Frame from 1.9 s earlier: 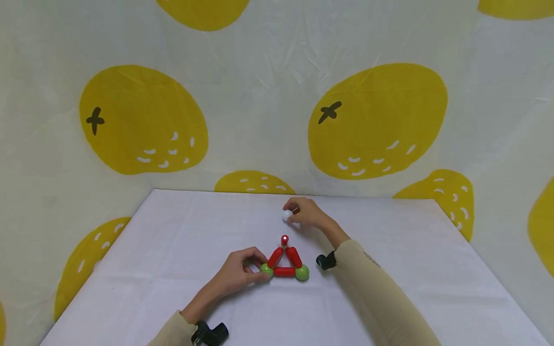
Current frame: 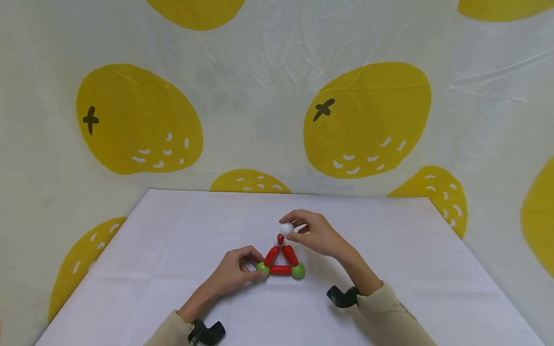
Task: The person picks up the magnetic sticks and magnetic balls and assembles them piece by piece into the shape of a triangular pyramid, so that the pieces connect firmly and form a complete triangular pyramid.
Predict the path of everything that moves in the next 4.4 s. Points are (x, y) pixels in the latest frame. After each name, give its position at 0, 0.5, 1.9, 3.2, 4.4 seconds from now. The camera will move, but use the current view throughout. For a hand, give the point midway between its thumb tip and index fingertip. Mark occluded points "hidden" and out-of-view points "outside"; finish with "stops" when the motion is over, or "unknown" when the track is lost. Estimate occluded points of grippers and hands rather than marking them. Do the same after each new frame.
white magnetic ball: (287, 229) (283, 233) (279, 242) stops
right hand: (288, 231) (286, 234) (285, 243) (286, 247) (286, 250)

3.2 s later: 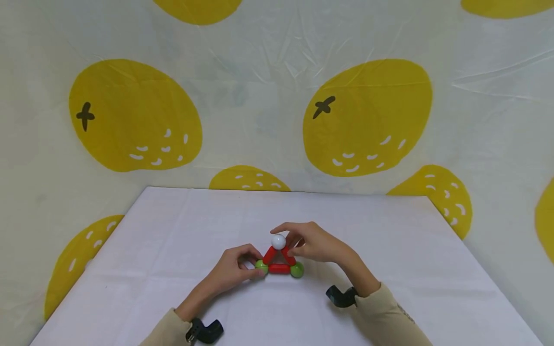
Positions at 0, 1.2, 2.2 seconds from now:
right hand: (285, 244) (285, 248) (294, 256)

